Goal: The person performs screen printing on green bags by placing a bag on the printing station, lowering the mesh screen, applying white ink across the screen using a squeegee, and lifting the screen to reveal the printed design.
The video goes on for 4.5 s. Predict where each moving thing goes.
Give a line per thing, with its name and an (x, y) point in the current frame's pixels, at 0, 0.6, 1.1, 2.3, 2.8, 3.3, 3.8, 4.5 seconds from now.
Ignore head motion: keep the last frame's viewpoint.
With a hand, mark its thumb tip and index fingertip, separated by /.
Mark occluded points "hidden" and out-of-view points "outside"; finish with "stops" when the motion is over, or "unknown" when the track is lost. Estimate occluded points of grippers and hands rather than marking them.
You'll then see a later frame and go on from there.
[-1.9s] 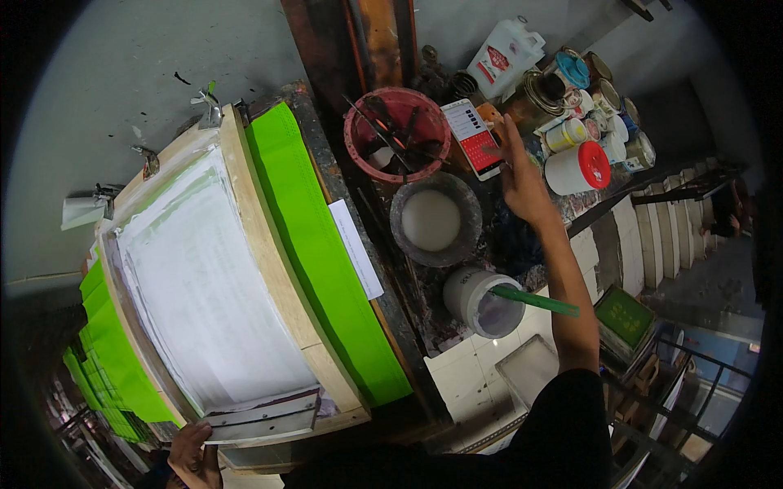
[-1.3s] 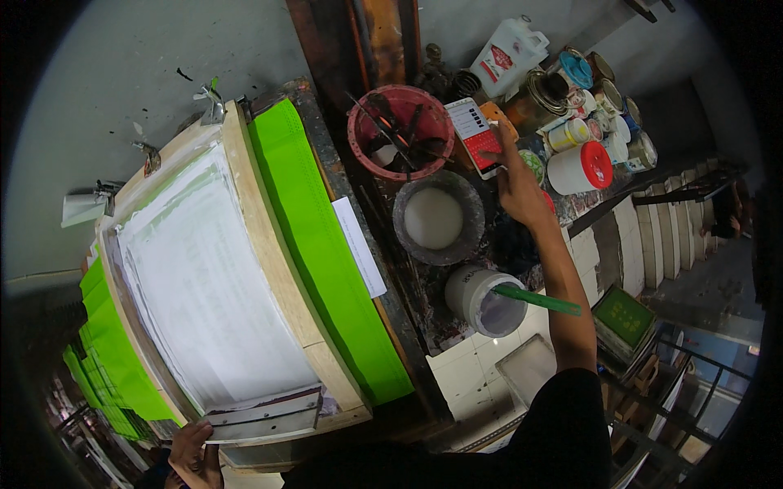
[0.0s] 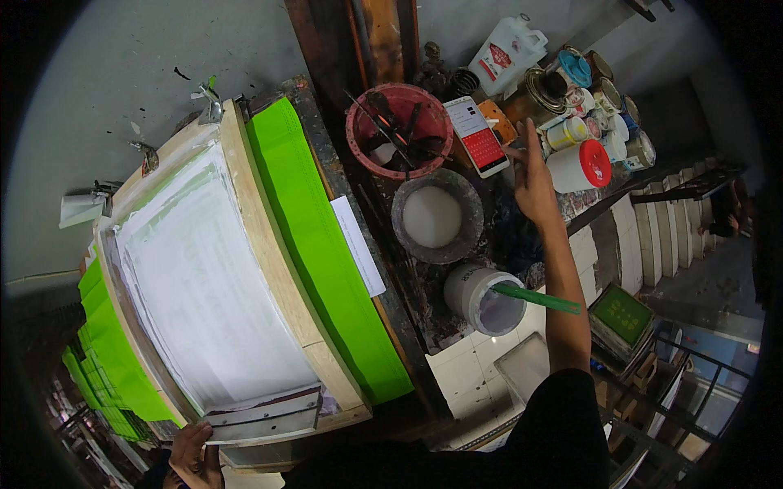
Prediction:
right hand: (521, 170)/(531, 119) (517, 172)/(522, 117) (501, 168)/(503, 119) (505, 164)/(508, 110) (495, 135)/(494, 83) (489, 129)/(483, 81) (513, 142)/(519, 91) (506, 142)/(506, 92)

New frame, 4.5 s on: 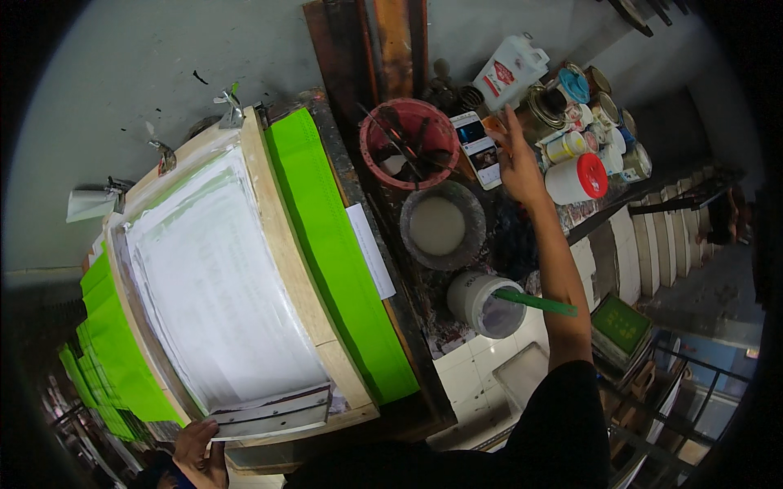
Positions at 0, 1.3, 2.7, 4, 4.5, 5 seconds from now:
metal squeegee: (270, 417) (268, 393) (252, 398) hidden hidden hidden
wooden-framed mesh screen: (226, 280) (226, 280) (235, 288) (129, 83) (138, 69) (148, 56)
green bag: (340, 259) (340, 259) (340, 259) (172, 388) (134, 453) (93, 438)
green bag: (116, 342) (116, 342) (116, 342) (116, 342) (116, 342) (146, 352)
left hand: (217, 442)/(211, 428) (222, 417)/(214, 410) (244, 424)/(182, 403) (136, 398)/(132, 388) (162, 406)/(142, 391) (222, 403)/(212, 388)
right hand: (507, 155)/(508, 108) (617, 338)/(624, 314) (276, 401)/(279, 396) unknown

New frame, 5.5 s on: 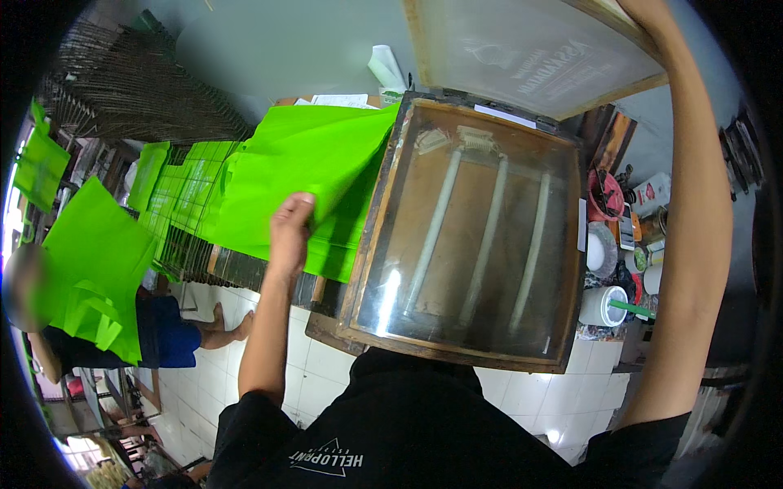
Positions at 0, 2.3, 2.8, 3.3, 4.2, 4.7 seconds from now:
metal squeegee: hidden hidden hidden hidden (471, 105) (448, 126)
wooden-framed mesh screen: (532, 51) hidden hidden hidden (471, 194) (471, 194)
green bag: (300, 177) (457, 220) (457, 218) (460, 216) (374, 184) (374, 184)
left hand: (313, 200)/(316, 202) (561, 196)/(536, 138) (564, 195)/(537, 136) (574, 177)/(544, 123) (413, 309)/(410, 320) (383, 305)/(381, 326)

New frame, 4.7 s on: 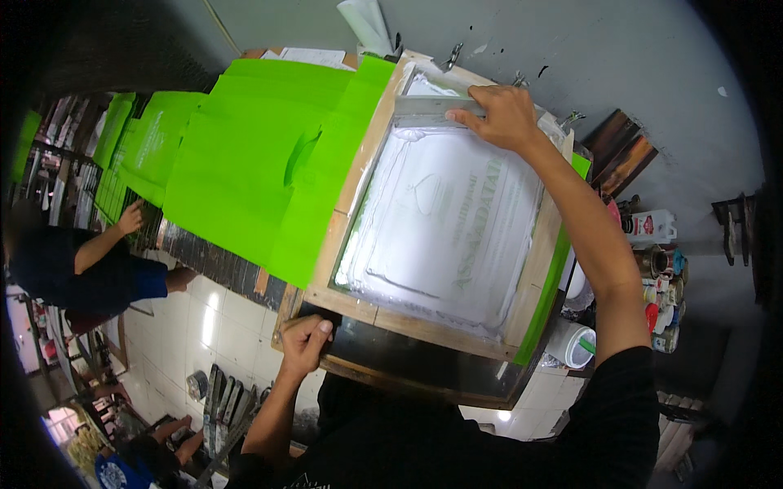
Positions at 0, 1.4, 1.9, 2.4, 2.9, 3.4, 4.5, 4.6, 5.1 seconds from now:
metal squeegee: (438, 111) (479, 168) (485, 98) (501, 115) (523, 213) (526, 223) (453, 201) (436, 247) (440, 251)
left hand: (326, 321)/(323, 339) (313, 308)/(319, 330) (316, 310)/(321, 332) (323, 311)/(328, 331) (337, 325)/(331, 336) (339, 328)/(333, 338) (330, 306)/(329, 325) stops
right hand: (450, 119)/(476, 106) (515, 183)/(524, 172) (513, 118)/(522, 115) (511, 133)/(531, 142) (521, 245)/(537, 259) (516, 250)/(530, 265) (493, 237)/(498, 226) (478, 279)/(484, 265) (453, 275)/(457, 259)

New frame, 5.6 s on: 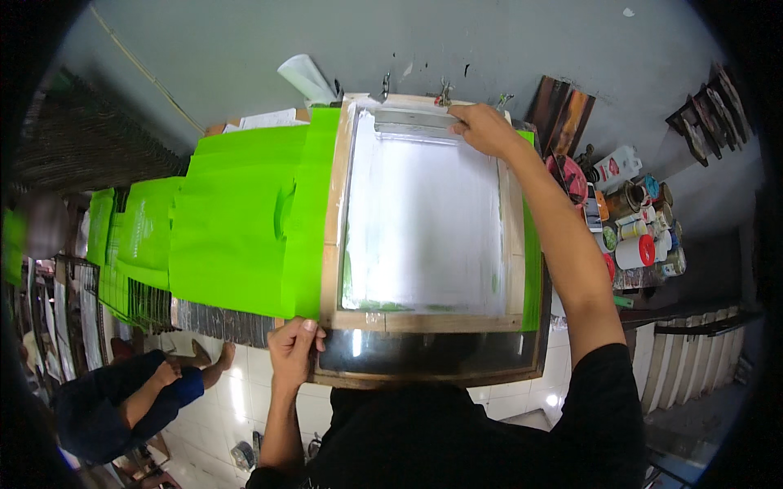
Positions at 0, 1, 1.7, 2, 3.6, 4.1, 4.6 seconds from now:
metal squeegee: (418, 121) (420, 157) (419, 304) (417, 296) hidden hidden hidden
wooden-framed mesh screen: (425, 210) (425, 210) (425, 210) (428, 212) hidden hidden (454, 32)
green bag: (232, 220) (232, 220) (232, 220) (232, 220) (278, 206) (250, 227) (368, 247)
left hand: (310, 320)/(321, 334) (398, 157)/(385, 146) (381, 314)/(380, 297) (369, 326)/(334, 272) (298, 313)/(295, 287) (214, 260)/(219, 258) (470, 338)/(471, 331)
right hand: (456, 128)/(453, 120) (440, 165)/(466, 161) (448, 312)/(463, 305) (456, 312)/(463, 304) unknown

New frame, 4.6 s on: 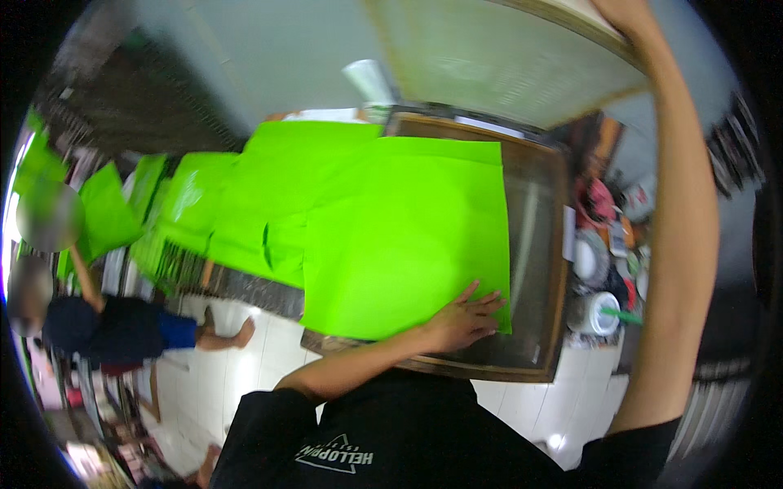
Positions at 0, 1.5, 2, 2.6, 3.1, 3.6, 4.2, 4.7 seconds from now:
metal squeegee: hidden hidden hidden (458, 252) (441, 263) (472, 120) (472, 136) (461, 197)
wooden-framed mesh screen: (502, 55) hidden (493, 67) (469, 211) (465, 206) (465, 217) stops
green bag: (406, 238) (450, 229) (357, 200) stops
left hand: (489, 334)/(491, 328) (557, 205)/(534, 150) (573, 177)/(546, 147) (431, 312)/(427, 327) (429, 315)/(426, 327) (409, 311)/(426, 314) (452, 138)/(448, 127) (439, 197)/(432, 188)

